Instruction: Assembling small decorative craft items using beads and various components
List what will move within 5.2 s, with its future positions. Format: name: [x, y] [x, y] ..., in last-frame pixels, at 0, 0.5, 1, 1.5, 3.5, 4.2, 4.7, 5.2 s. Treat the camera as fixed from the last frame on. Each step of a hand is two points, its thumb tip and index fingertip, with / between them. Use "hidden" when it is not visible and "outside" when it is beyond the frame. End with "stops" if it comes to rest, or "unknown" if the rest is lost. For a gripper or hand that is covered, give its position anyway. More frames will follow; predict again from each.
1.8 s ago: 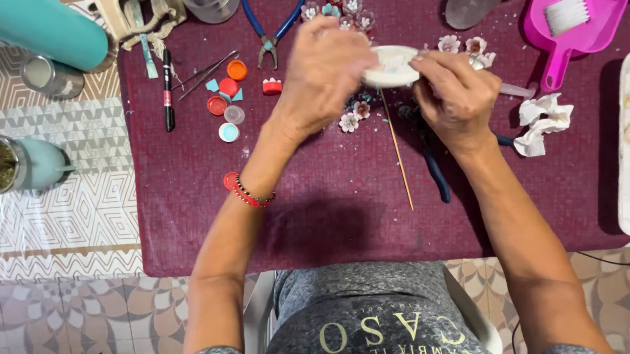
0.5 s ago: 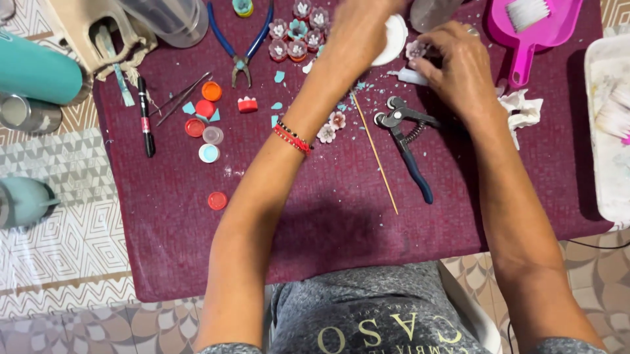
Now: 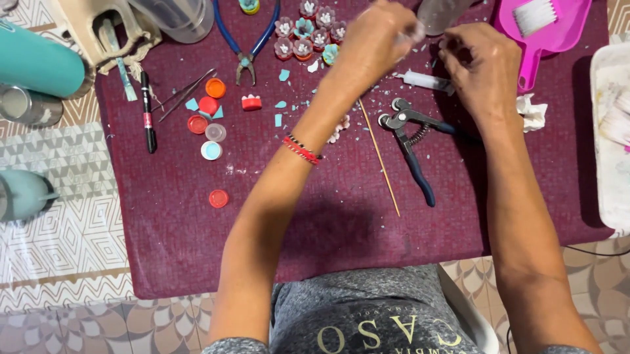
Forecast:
pale pink flower: [414, 32] hidden hidden hidden hidden [368, 14] stops
whitish flower: [457, 70] [457, 70] [457, 70] [457, 70] [437, 34] [405, 25] [399, 17] [399, 17]
white flower with gray center: [334, 135] [334, 135] [334, 135] [334, 135] [334, 135] [334, 135] [333, 128] [324, 103]
small pink flower with reddish center: [344, 122] [344, 122] [344, 122] [344, 122] [344, 122] [344, 122] [344, 122] [354, 109]
left hand: [412, 37]/[415, 37] [358, 21]/[363, 18] [351, 22]/[355, 25] [350, 19]/[358, 22] unknown
right hand: [448, 48]/[445, 36] [390, 15]/outside [407, 24]/outside [406, 21]/[409, 26] [436, 37]/[437, 35] [399, 30]/[403, 27] [386, 84]/[372, 69] [356, 106]/[359, 97]

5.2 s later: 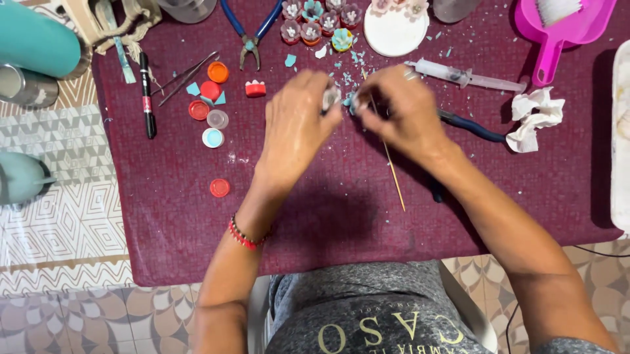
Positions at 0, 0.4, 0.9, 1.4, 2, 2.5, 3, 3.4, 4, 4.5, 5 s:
white flower with gray center: [330, 98] [340, 79] [355, 52] [372, 20] stops
small pink flower with reddish center: [360, 105] [414, 30] [409, 28] [394, 16] stops
red cap with mauve flower: [290, 31] [290, 31] [290, 31] [291, 31] [293, 31] [285, 35] [271, 42] [332, 81] [338, 86] [337, 91] [335, 78]
left hand: [337, 100]/[332, 93] [374, 21]/[379, 9] [371, 27]/[380, 19] [313, 20]/[321, 40] [289, 48]/[278, 34] [288, 47]/[278, 35] [285, 52]/[267, 30] [334, 87]/[330, 58] [338, 97]/[334, 81] [341, 104]/[339, 87] [327, 90]/[317, 55]
right hand: [363, 102]/[366, 92] [403, 31]/[409, 23] [400, 26]/[405, 25] [419, 32]/[423, 29] [379, 42]/[377, 41] [365, 50]/[366, 55] [374, 53]/[375, 57] [332, 99]/[336, 45] [334, 92]/[333, 71] [341, 91]/[337, 74] [328, 83]/[329, 61]

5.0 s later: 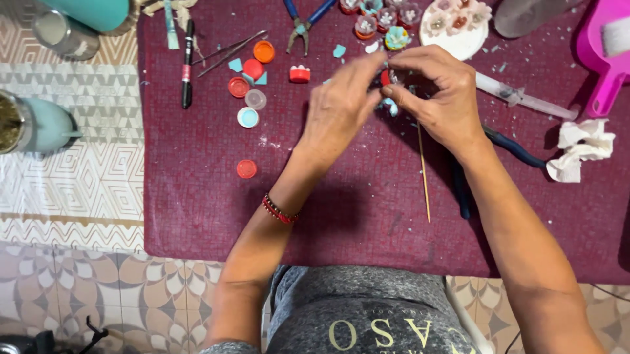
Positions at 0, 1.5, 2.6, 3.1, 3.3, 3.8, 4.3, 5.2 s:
red cap with mauve flower: [388, 78] [333, 26] stops
red cap with white petals: [299, 74] [383, 103] [386, 106] [387, 110] [387, 112] [383, 103] [382, 111] [376, 108]
left hand: [374, 89]/[375, 52] [380, 107]/[386, 97] [386, 112]/[386, 101] [384, 115]/[385, 109] [385, 118]/[385, 110] [386, 119]/[384, 96] [378, 118]/[380, 101] [374, 114]/[374, 99]
right hand: [384, 82]/[389, 60] [380, 109]/[383, 90] [392, 104]/[390, 94] [396, 109]/[394, 103] [396, 111]/[395, 105] [395, 108]/[393, 93] [377, 124]/[378, 103] [382, 113]/[374, 100]

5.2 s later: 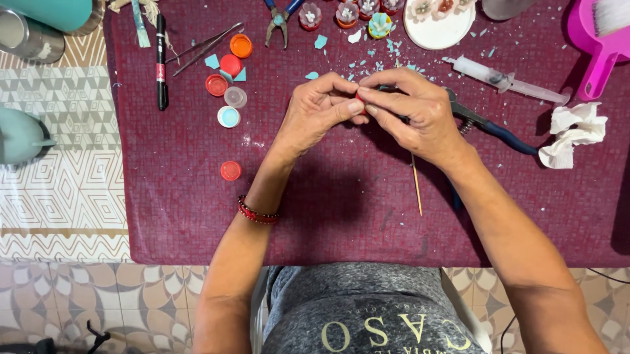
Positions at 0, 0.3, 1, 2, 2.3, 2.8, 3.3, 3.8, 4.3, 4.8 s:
left hand: [359, 107]/[359, 91] [363, 103]/[365, 86] [372, 108]/[371, 91] [364, 110]/[361, 92] [364, 111]/[361, 92] [363, 105]/[361, 90] [361, 106]/[364, 92] [362, 105]/[363, 88] stops
right hand: [367, 106]/[358, 93] [372, 97]/[365, 83] [372, 94]/[370, 83] [364, 111]/[368, 85] [361, 109]/[371, 90] [361, 117]/[365, 76] [366, 108]/[363, 86] [366, 100]/[367, 89] [371, 105]/[373, 100] [376, 105]/[376, 100]

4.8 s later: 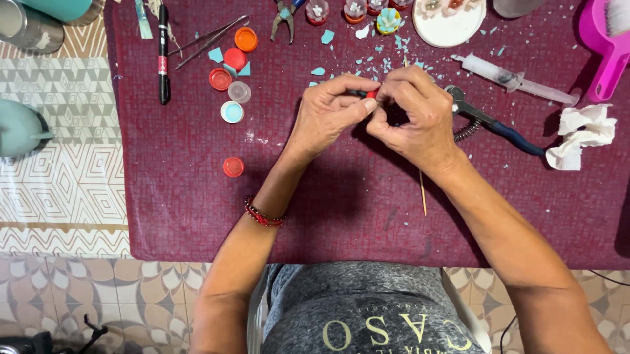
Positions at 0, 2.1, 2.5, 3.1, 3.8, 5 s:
left hand: [372, 105]/[377, 91] [303, 65]/[307, 40] [330, 68]/[306, 32] [360, 89]/[360, 60] [357, 90]/[358, 71] [356, 89]/[358, 68]

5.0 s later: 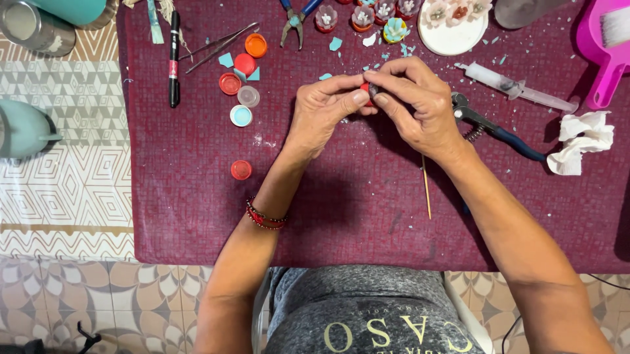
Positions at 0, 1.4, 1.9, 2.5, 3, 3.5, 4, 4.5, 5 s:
clear cap with mauve flower: hidden outside outside outside outside [357, 84] [358, 87] [360, 86] [365, 81]
left hand: [364, 97]/[367, 77] [327, 69]/[328, 47] [330, 69]/[332, 50] [329, 69]/[331, 49] [333, 69]/[320, 33] [359, 86]/[359, 61] [355, 85]/[356, 70] [354, 83]/[357, 69] [355, 80]/[360, 67]

